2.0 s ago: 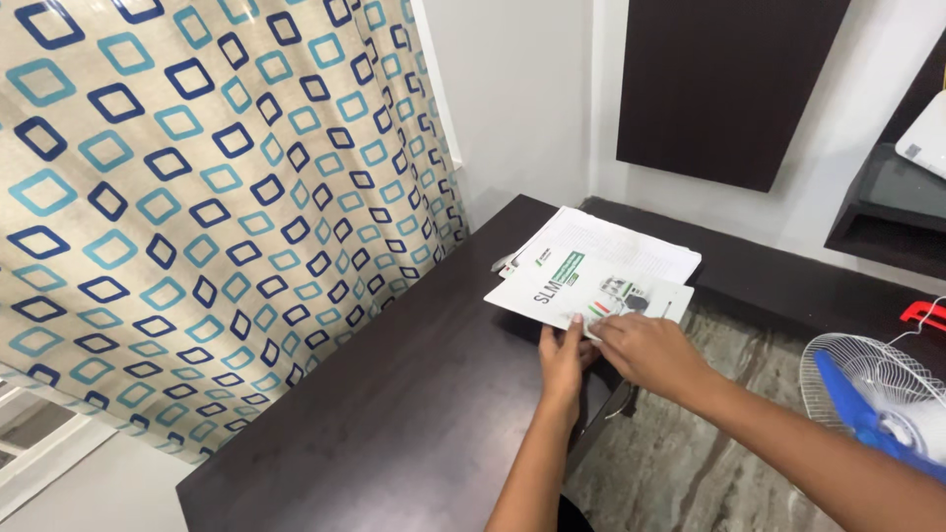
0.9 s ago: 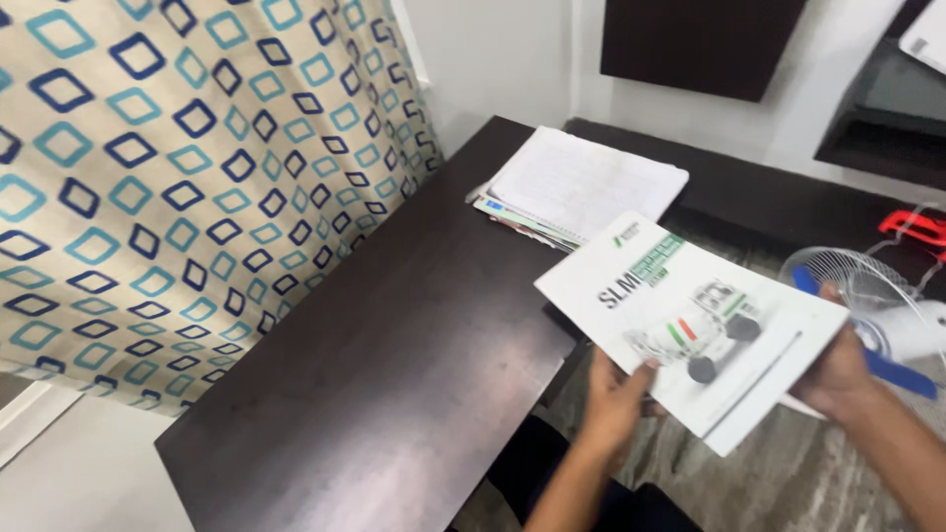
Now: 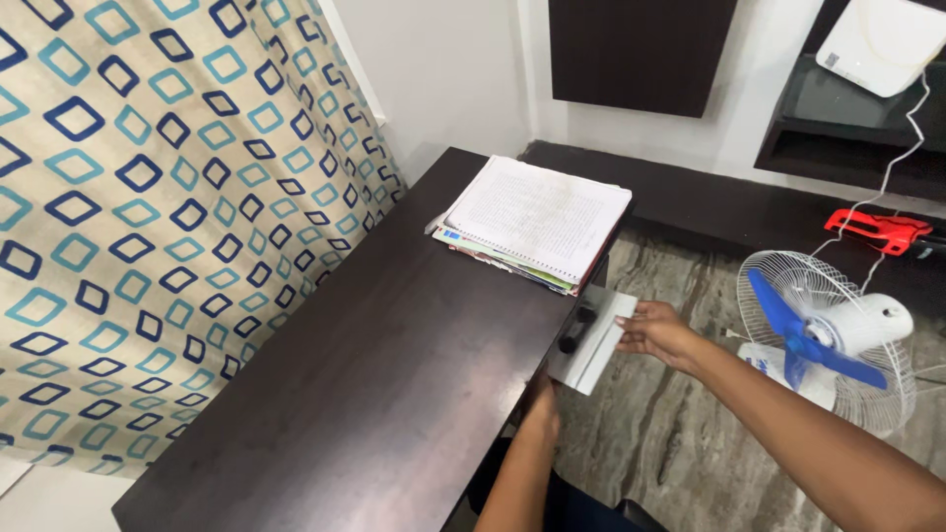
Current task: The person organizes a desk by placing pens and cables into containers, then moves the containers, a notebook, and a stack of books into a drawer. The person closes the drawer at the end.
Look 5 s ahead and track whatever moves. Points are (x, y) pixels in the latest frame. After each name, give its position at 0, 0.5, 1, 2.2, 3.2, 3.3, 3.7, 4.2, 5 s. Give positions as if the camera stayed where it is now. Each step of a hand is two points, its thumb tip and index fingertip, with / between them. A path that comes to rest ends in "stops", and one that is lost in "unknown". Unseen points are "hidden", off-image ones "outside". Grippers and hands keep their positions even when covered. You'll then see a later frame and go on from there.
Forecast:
white spiral notebook: (538, 216) (538, 216) (538, 216) (613, 252) (581, 328) (575, 327) hidden hidden hidden
stack of books with blue and yellow Chemistry cover: (506, 259) (506, 259) (506, 259) (506, 259) (506, 259) (506, 259) (506, 259) (526, 226) (539, 247)
left hand: (548, 361)/(550, 359) (556, 360)/(556, 372) (545, 275)/(512, 256) (605, 311)/(570, 285) (544, 362)/(525, 350) (544, 363)/(525, 351) (643, 390)/(622, 360) (526, 261)/(476, 255) (538, 259)/(495, 261)
right hand: (619, 321)/(613, 316) (569, 297)/(570, 288) (627, 178)/(632, 167) (689, 244)/(690, 225) (617, 309)/(611, 303) (605, 307)/(598, 300) (605, 283)/(601, 283) (559, 201)/(574, 166) (575, 254)/(582, 212)

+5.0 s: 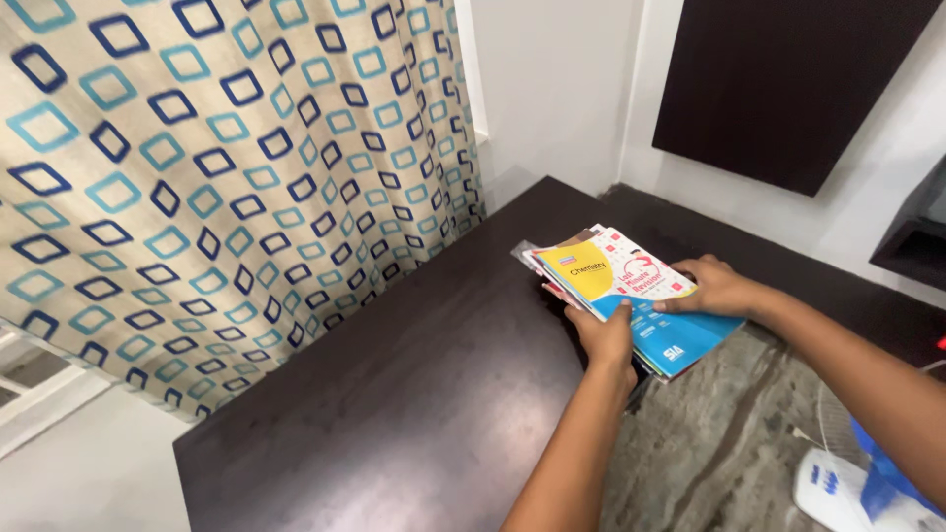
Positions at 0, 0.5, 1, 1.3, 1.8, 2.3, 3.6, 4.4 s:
stack of books with blue and yellow Chemistry cover: (633, 296) (804, 493) (732, 453) (679, 411) hidden hidden hidden hidden
left hand: (629, 306)/(580, 297) (775, 514)/(714, 447) (699, 463)/(666, 438) (629, 400)/(631, 396) (592, 398)/(587, 392) (604, 380)/(601, 371) (638, 308)/(635, 295) (719, 447)/(728, 439)
right hand: (662, 311)/(676, 270) (829, 471)/(836, 464) (733, 416)/(728, 400) (700, 364)/(694, 358) (655, 358)/(646, 349) (655, 390)/(641, 393) (744, 487)/(723, 481) (739, 490)/(721, 485)

